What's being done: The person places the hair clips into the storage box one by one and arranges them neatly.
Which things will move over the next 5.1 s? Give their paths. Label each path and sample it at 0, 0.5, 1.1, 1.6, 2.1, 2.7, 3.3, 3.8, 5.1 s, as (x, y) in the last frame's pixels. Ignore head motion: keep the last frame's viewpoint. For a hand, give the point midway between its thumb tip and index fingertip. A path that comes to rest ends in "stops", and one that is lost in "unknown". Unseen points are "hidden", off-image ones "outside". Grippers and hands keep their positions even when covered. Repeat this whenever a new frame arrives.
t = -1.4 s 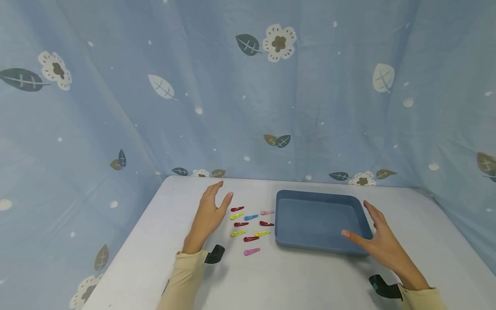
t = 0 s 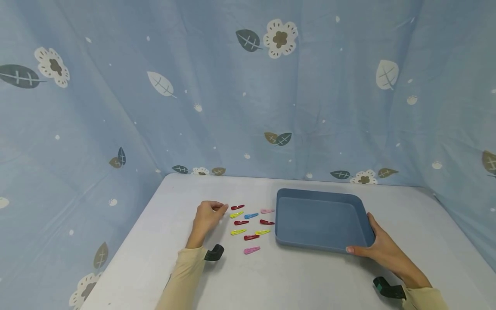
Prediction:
yellow hair clip: (237, 214) (237, 214) (238, 215) (238, 213) (238, 215) (238, 214) (245, 211) (253, 206) (290, 192)
left hand: (223, 209) (225, 215) (229, 220) (228, 220) (228, 217) (229, 216) (236, 214) (246, 208) (282, 195)

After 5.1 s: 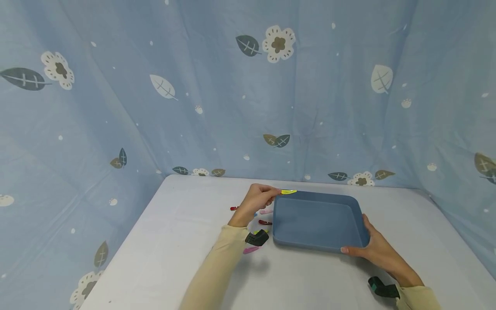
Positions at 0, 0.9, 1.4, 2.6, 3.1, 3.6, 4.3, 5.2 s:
yellow hair clip: (288, 192) (308, 193) (317, 194) (325, 204) (326, 208) stops
left hand: (280, 195) (301, 195) (309, 196) (319, 205) (320, 209) (320, 211) stops

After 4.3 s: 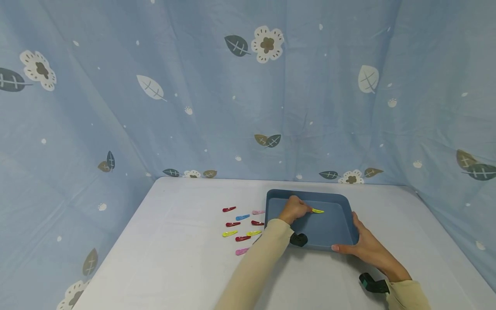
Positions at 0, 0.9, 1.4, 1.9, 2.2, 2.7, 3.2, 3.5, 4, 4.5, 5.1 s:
left hand: (311, 212) (311, 212) (310, 211) (310, 204) (305, 197) (276, 186) (240, 182) (222, 186) (213, 193) (212, 200) (216, 206)

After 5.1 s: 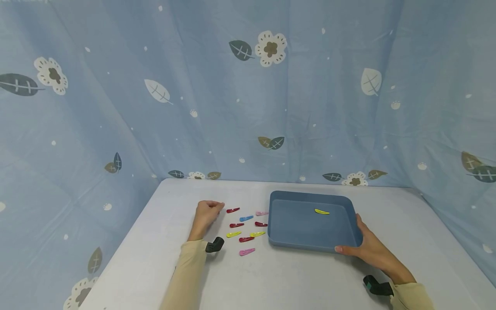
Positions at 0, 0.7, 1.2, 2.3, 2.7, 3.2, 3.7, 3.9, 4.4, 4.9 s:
red hair clip: (233, 210) (233, 210) (233, 210) (234, 209) (233, 209) (233, 209) (235, 208) (237, 207) (242, 206) (248, 204)
left hand: (220, 207) (221, 209) (223, 211) (225, 215) (224, 215) (224, 212) (227, 210) (228, 210) (234, 208) (239, 207)

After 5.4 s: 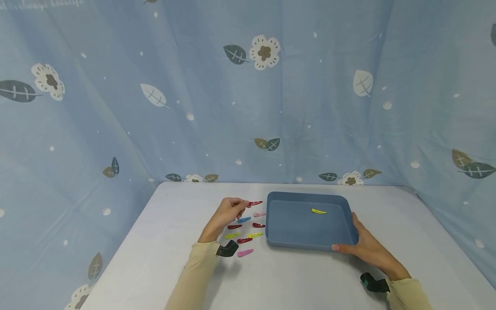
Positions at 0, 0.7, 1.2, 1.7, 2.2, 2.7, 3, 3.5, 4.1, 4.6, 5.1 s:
red hair clip: (255, 203) (274, 201) (288, 199) (298, 199) (307, 202) (313, 205) (316, 209) (318, 211) (318, 214) stops
left hand: (247, 206) (267, 205) (283, 202) (293, 203) (301, 204) (306, 206) (309, 210) (310, 213) (310, 215) stops

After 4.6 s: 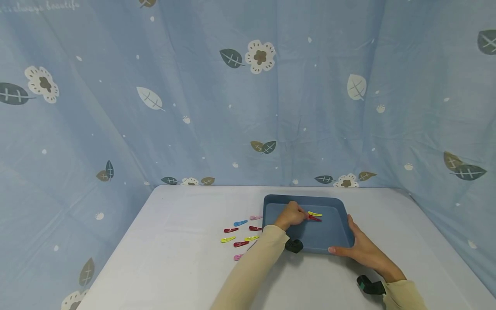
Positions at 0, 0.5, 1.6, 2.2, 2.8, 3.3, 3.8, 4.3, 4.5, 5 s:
left hand: (308, 220) (308, 221) (305, 225) (303, 212) (275, 194) (249, 197) (235, 202) (233, 210) (233, 214) (231, 220)

